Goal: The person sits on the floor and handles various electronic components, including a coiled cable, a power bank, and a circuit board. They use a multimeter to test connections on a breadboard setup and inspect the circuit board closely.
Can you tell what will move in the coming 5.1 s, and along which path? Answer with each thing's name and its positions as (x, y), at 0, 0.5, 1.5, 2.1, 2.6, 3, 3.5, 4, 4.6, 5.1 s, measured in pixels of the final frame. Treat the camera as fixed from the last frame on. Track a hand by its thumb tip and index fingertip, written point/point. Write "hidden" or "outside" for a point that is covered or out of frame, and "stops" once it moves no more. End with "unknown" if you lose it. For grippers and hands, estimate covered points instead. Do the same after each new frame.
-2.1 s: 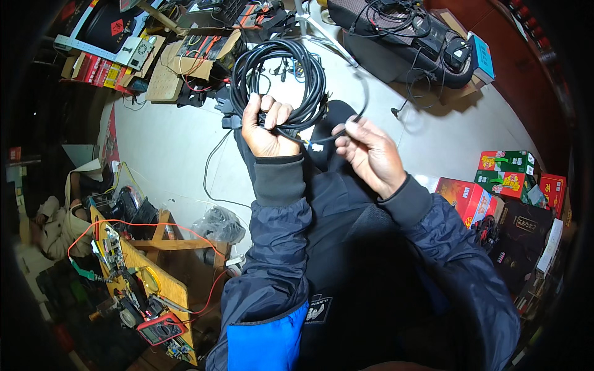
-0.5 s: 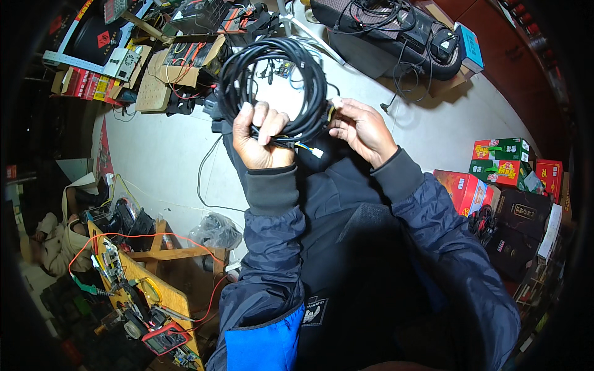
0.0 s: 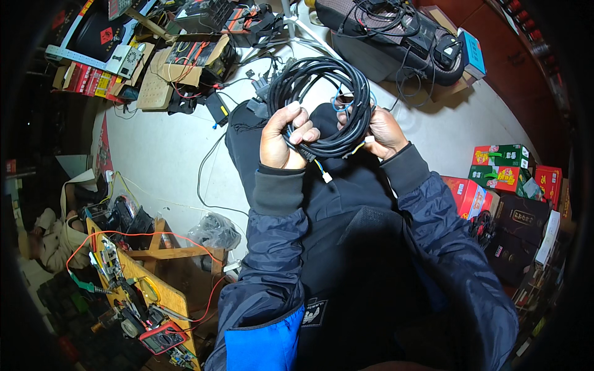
coiled black cable: (320, 107) (342, 115) (305, 112) (286, 108) (299, 113) (321, 121) (349, 134) (321, 114) (324, 114) (310, 105)
left hand: (290, 106)/(289, 117) (315, 113)/(330, 98) (298, 110)/(298, 94) (279, 102)/(284, 104) (284, 105)/(289, 106) (292, 107)/(303, 110) (318, 119)/(324, 117) (306, 108)/(308, 105) (318, 107)/(313, 98) (298, 110)/(304, 93)
right hand: (354, 106)/(344, 105) (356, 110)/(345, 103) (323, 110)/(323, 101) (384, 102)/(370, 114) (386, 147)/(382, 145) (416, 73)/(403, 71) (351, 105)/(346, 115) (381, 80)/(372, 83) (351, 97)/(336, 111) (364, 120)/(373, 133)

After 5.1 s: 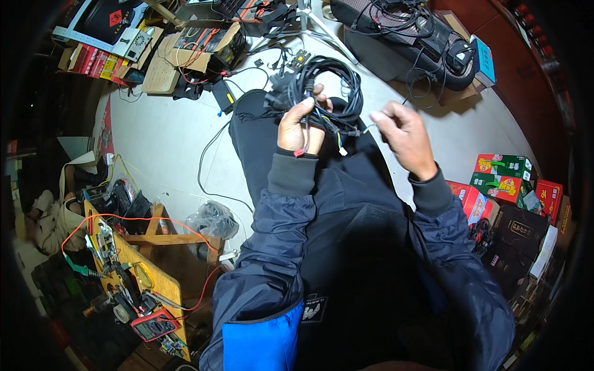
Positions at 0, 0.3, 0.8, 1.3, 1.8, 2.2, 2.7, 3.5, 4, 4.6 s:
coiled black cable: (325, 95) (338, 85) (416, 108) (509, 236) (494, 238) (488, 229) (498, 219) hidden hidden hidden
left hand: (308, 101)/(315, 85) (304, 108)/(311, 88) (348, 115)/(353, 111) (384, 115)/(385, 111) (334, 85)/(342, 85) (279, 87)/(291, 80) (195, 126)/(199, 147) (196, 194)/(203, 182) (201, 218)/(206, 207) (218, 207)/(225, 213)
right hand: (374, 116)/(381, 130) (365, 119)/(347, 126) (374, 125)/(365, 127) (498, 246)/(493, 243) (481, 245)/(488, 246) (471, 229)/(482, 223) (452, 102)/(462, 95) (450, 52)/(461, 55) (440, 60)/(444, 56) (255, 167)/(255, 172)

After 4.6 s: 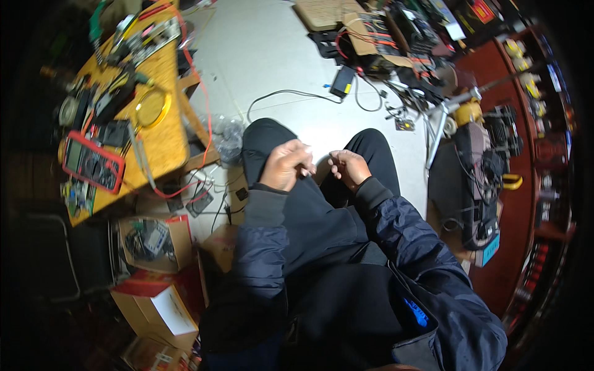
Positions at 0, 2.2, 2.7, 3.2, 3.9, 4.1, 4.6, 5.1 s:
black charger with yellow label: (343, 82) (343, 82) (343, 82) (343, 82) (344, 80) (343, 83) (354, 56) (381, 62)
left hand: (308, 148)/(303, 157) (306, 159)/(294, 170) (307, 167)/(293, 177) (283, 118)/(270, 133) (350, 82)/(345, 73) (352, 79)/(345, 72) (354, 80)/(334, 54) (352, 56)/(361, 50)

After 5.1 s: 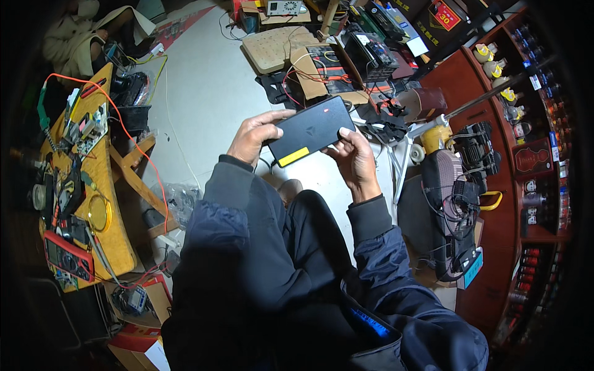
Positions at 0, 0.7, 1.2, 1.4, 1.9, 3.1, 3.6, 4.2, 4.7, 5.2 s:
left hand: (275, 132)/(290, 115) (284, 125)/(284, 108) (285, 126)/(286, 107) (285, 126)/(287, 108) (285, 126)/(287, 109) (249, 115)/(244, 110) (289, 154)/(283, 147) (290, 155)/(283, 146) (285, 129)/(278, 122) (99, 281)/(97, 280)
right hand: (343, 130)/(339, 126) (350, 160)/(340, 135) (350, 162)/(343, 137) (350, 162)/(343, 137) (350, 162)/(343, 136) (339, 146)/(336, 146) (322, 140)/(318, 143) (325, 136)/(321, 140) (313, 138)/(305, 138) (194, 175)/(188, 172)

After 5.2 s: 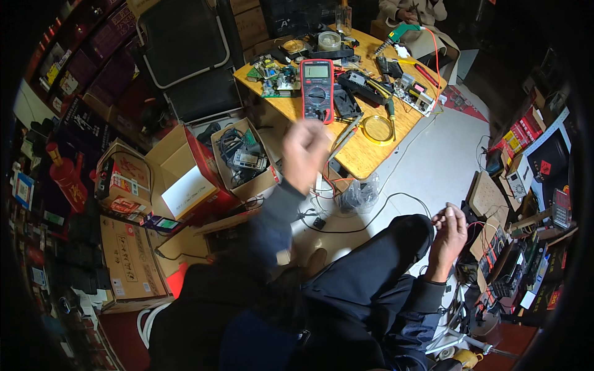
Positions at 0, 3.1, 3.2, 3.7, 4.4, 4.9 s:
red multimeter: (317, 91) (497, 166) (491, 216) (454, 231) (454, 221) (444, 230)
gray test probe with red lead: (347, 135) hidden outside (508, 274) (486, 281) (457, 273)
gray test probe with black lead: (343, 133) hidden hidden hidden (489, 279) (458, 273)
left hand: (333, 139)/(327, 135) (493, 168)/(492, 166) (487, 217)/(486, 214) (450, 233)/(449, 233) (449, 223)/(450, 223) (438, 233)/(438, 231)

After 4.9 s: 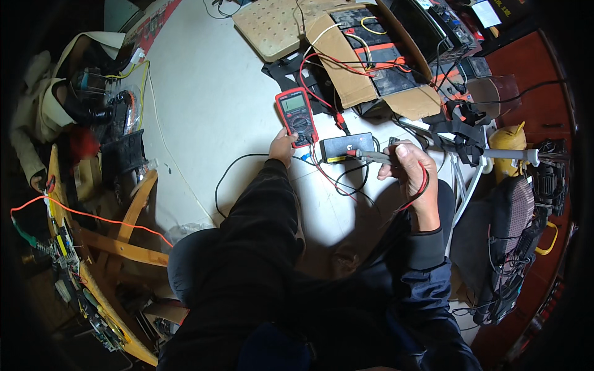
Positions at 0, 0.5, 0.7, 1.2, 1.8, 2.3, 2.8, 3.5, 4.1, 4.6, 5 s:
red multimeter: (297, 118) (298, 130) (299, 130) (296, 114) (295, 111) stops
gray test probe with red lead: (373, 155) (364, 156) (362, 156) (386, 130) (408, 103) (433, 138) (461, 100) (454, 80) (417, 92) (411, 90) (411, 91)
gray test probe with black lead: (374, 160) (366, 161) (363, 162) (384, 134) (397, 104) (424, 129) (326, 45) (287, 17) (311, 21) stops
left hand: (296, 134)/(295, 127) (290, 137)/(293, 135) (281, 109)/(289, 116) (276, 88)/(284, 96) (390, 108)/(400, 94) (412, 129)/(426, 119) (326, 53)/(345, 42) (300, 11)/(302, 14) (328, 23)/(329, 24) stops
right hand: (402, 146)/(387, 154) (394, 145)/(378, 154) (390, 145)/(376, 153) (399, 138)/(396, 130) (407, 103)/(402, 99) (423, 135)/(431, 127) (452, 107)/(456, 90) (499, 86)/(468, 84) (406, 88)/(406, 86) stops

